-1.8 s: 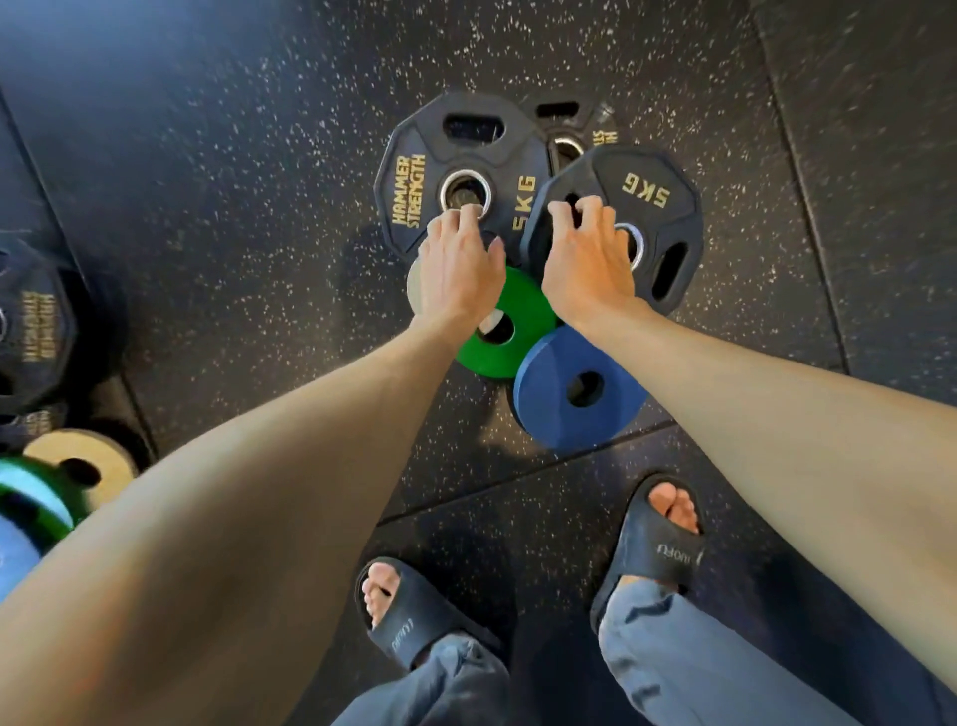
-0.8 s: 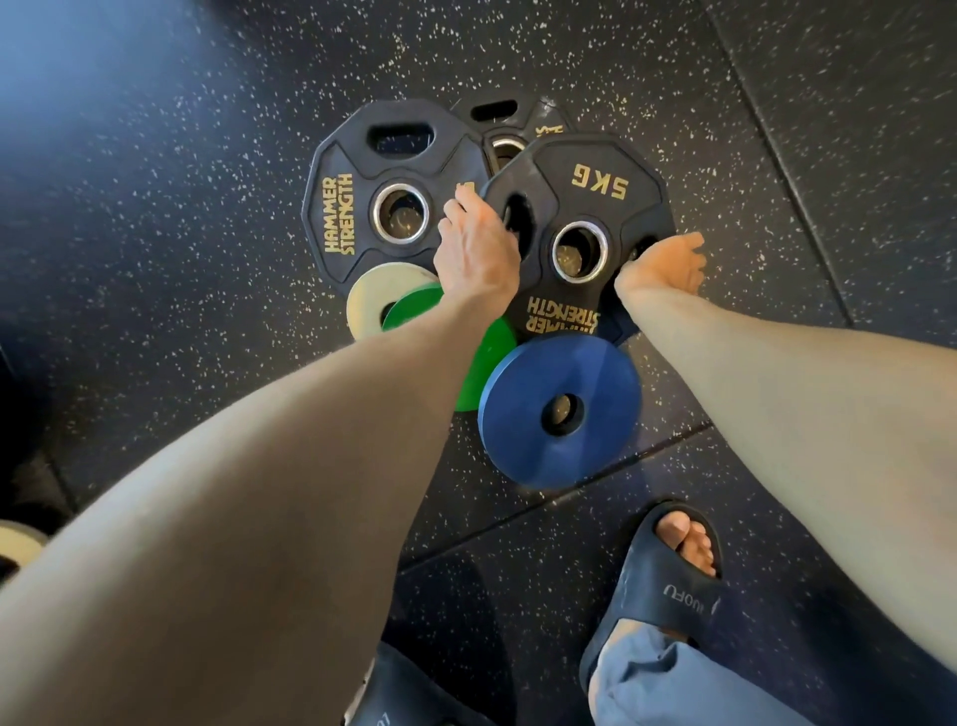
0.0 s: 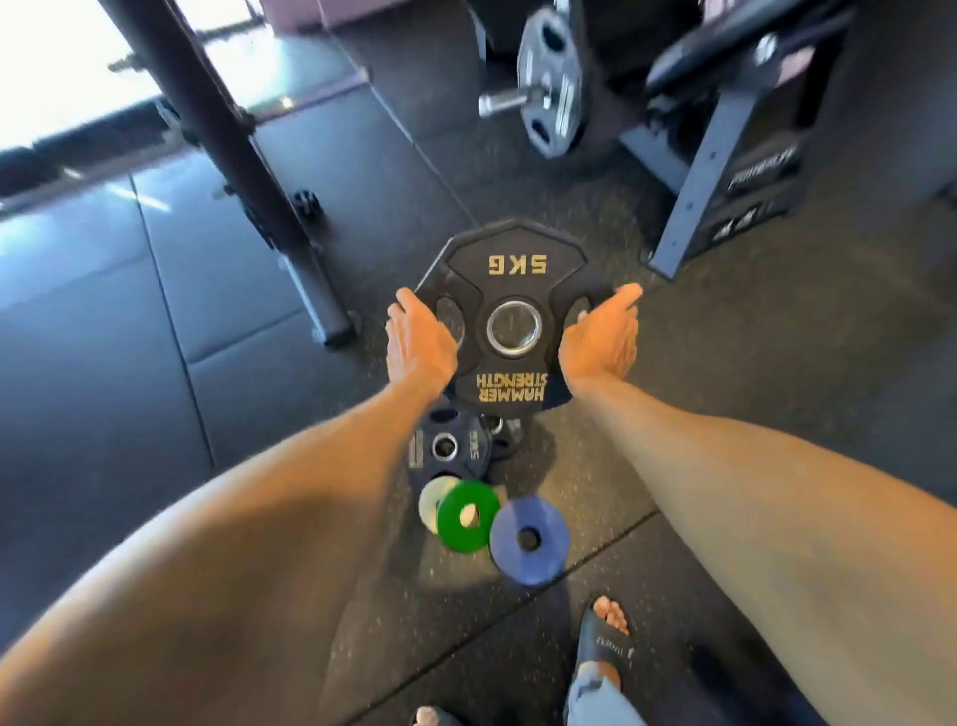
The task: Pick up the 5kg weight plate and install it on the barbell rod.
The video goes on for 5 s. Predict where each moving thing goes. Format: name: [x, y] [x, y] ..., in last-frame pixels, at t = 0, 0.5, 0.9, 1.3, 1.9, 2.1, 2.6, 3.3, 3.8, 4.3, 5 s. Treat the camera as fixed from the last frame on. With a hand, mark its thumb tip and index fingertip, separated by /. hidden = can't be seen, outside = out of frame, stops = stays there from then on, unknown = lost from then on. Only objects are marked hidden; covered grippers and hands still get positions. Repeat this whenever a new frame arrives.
black 5kg weight plate: [513, 323] hidden hidden hidden outside outside outside outside outside outside outside

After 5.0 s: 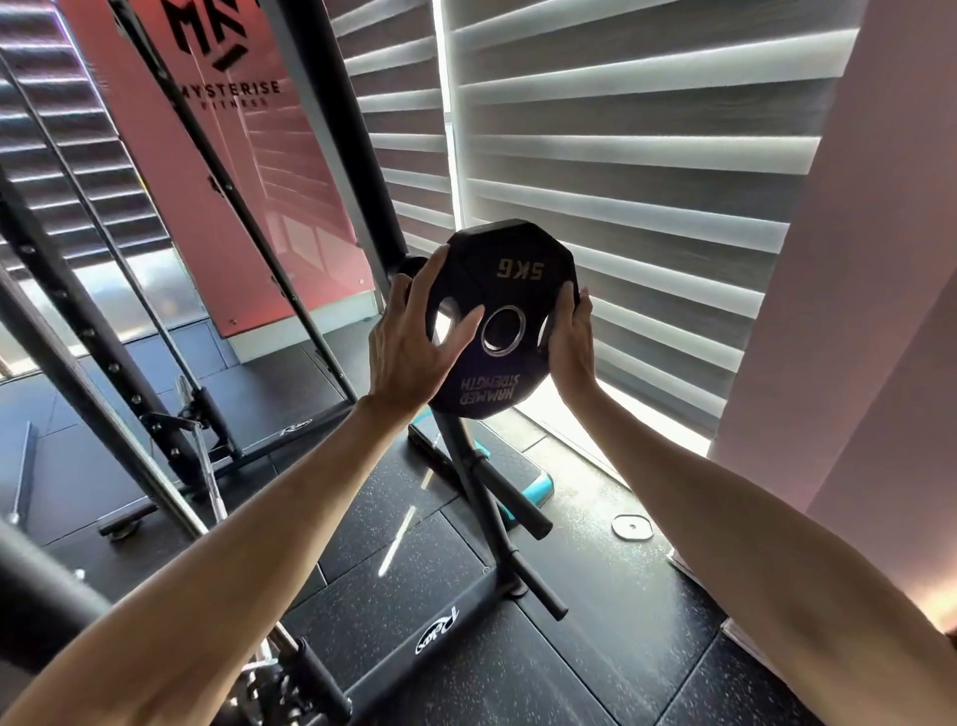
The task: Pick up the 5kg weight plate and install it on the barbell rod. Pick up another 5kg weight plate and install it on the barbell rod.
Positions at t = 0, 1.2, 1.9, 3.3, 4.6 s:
black 5kg weight plate: [499, 325] [434, 291] [427, 281] stops
left hand: [473, 306]/[439, 250] [426, 265]/[404, 208] [279, 266]/[269, 253] outside outside
right hand: [560, 284]/[574, 288] [483, 256]/[493, 294] [326, 216]/[333, 194] outside outside

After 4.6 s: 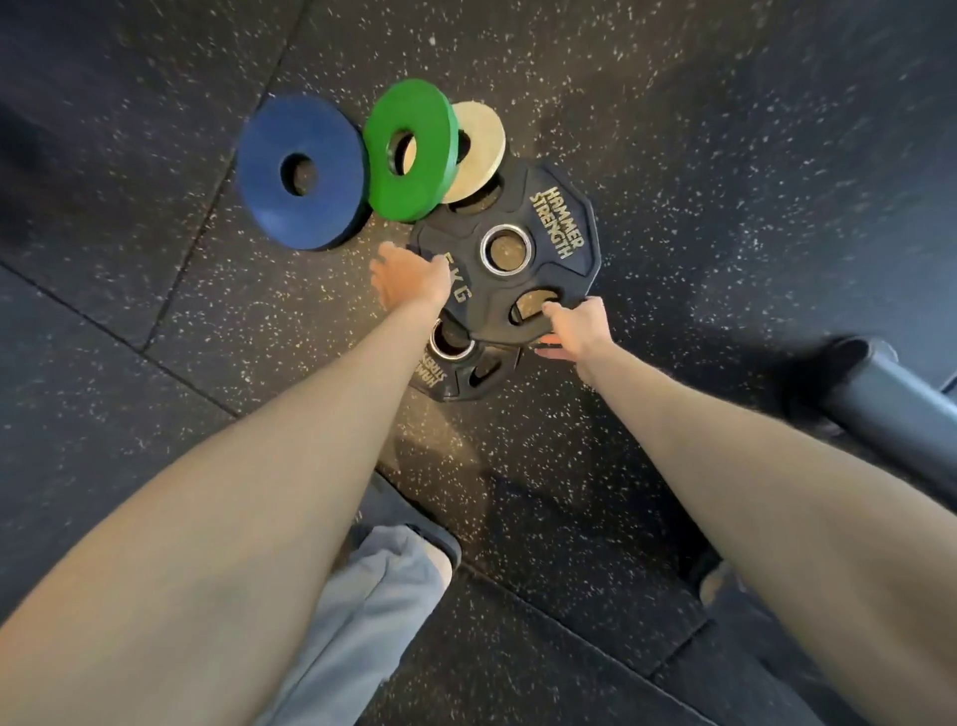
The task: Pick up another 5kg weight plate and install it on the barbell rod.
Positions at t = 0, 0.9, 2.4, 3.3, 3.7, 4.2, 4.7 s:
black 5kg weight plate: [505, 250] [572, 277] hidden hidden hidden hidden hidden
left hand: [439, 258]/[400, 255] [476, 303]/[459, 310] unknown
right hand: [542, 310]/[566, 304] [681, 288]/[696, 302] unknown

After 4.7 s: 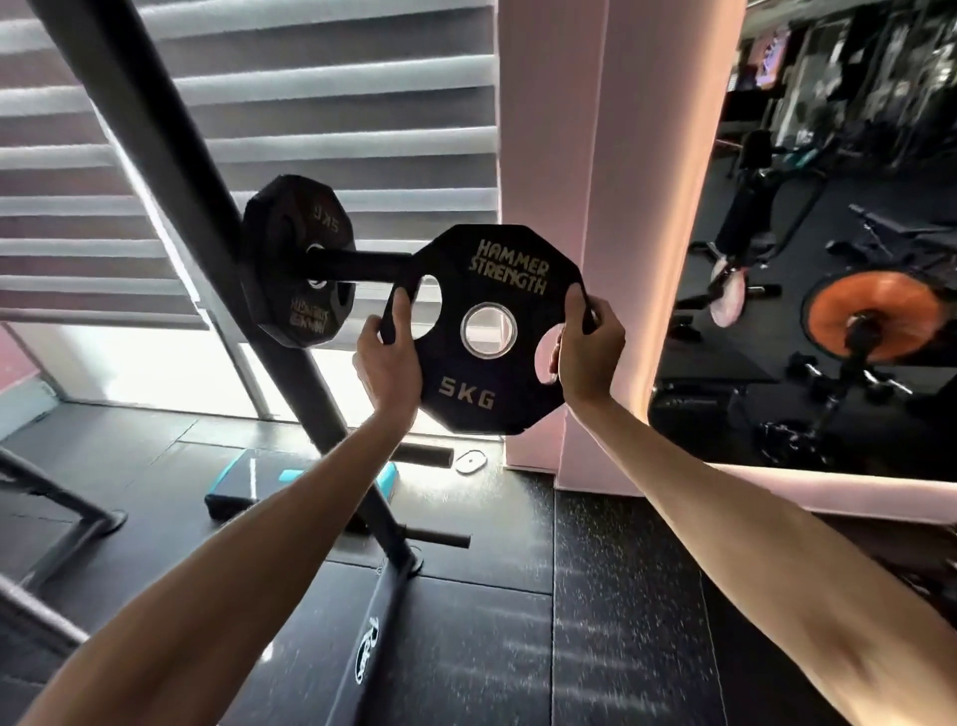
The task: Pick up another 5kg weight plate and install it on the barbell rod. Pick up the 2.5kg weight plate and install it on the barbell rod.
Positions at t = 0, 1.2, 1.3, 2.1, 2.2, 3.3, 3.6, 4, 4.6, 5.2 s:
black 5kg weight plate: [487, 329] [416, 257] [405, 261] [376, 267] [369, 266] [335, 265] stops
left hand: [397, 293]/[405, 336] [358, 229]/[365, 269] [350, 234]/[353, 273] [352, 235]/[308, 203] [339, 230]/[293, 199] [139, 317]/[135, 333] outside unknown
right hand: [573, 287]/[561, 307] [461, 223]/[450, 240] [452, 222]/[442, 241] [421, 251]/[399, 256] [412, 248]/[390, 254] [237, 221]/[213, 219] outside unknown

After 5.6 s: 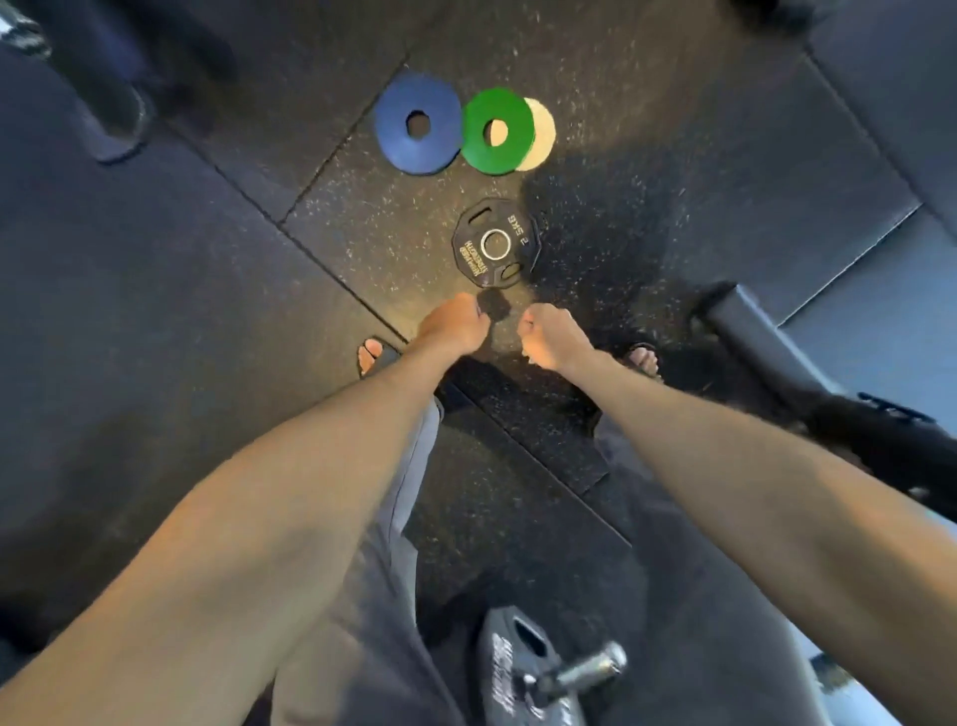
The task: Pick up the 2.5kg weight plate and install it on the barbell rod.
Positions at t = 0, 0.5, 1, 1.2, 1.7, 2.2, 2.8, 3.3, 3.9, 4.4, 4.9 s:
black 2.5kg weight plate: [495, 244] [497, 244] [497, 246] [497, 248] [562, 205] outside hidden hidden hidden hidden hidden
left hand: [481, 308]/[474, 314] [468, 233]/[457, 220] [474, 213]/[467, 201] [462, 217]/[464, 210] [515, 192]/[496, 160] outside unknown
right hand: [529, 329]/[526, 336] [514, 278]/[526, 283] [514, 278]/[526, 280] [517, 277]/[529, 279] [627, 225]/[642, 218] outside unknown

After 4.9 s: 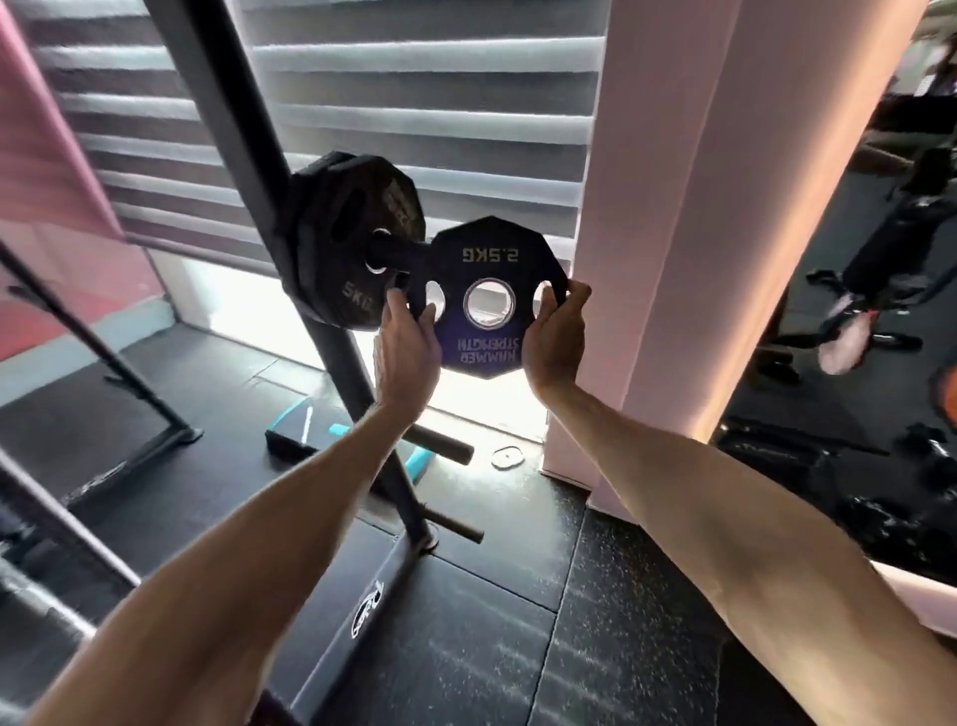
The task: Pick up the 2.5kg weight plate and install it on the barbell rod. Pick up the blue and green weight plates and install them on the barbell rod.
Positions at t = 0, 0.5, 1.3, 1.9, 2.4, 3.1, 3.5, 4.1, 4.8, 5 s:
black 2.5kg weight plate: [489, 301] [447, 268] [440, 256] [431, 252] [406, 251] [400, 248] hidden hidden hidden hidden
left hand: [426, 306]/[408, 305] [386, 282]/[372, 287] [415, 267]/[377, 226] [401, 267]/[396, 211] [377, 266]/[366, 205] [22, 460]/[16, 461] outside unknown
right hand: [553, 290]/[560, 289] [498, 251]/[500, 251] [466, 246]/[463, 246] [426, 220]/[450, 233] [406, 215]/[412, 243] [97, 387]/[108, 385] outside unknown

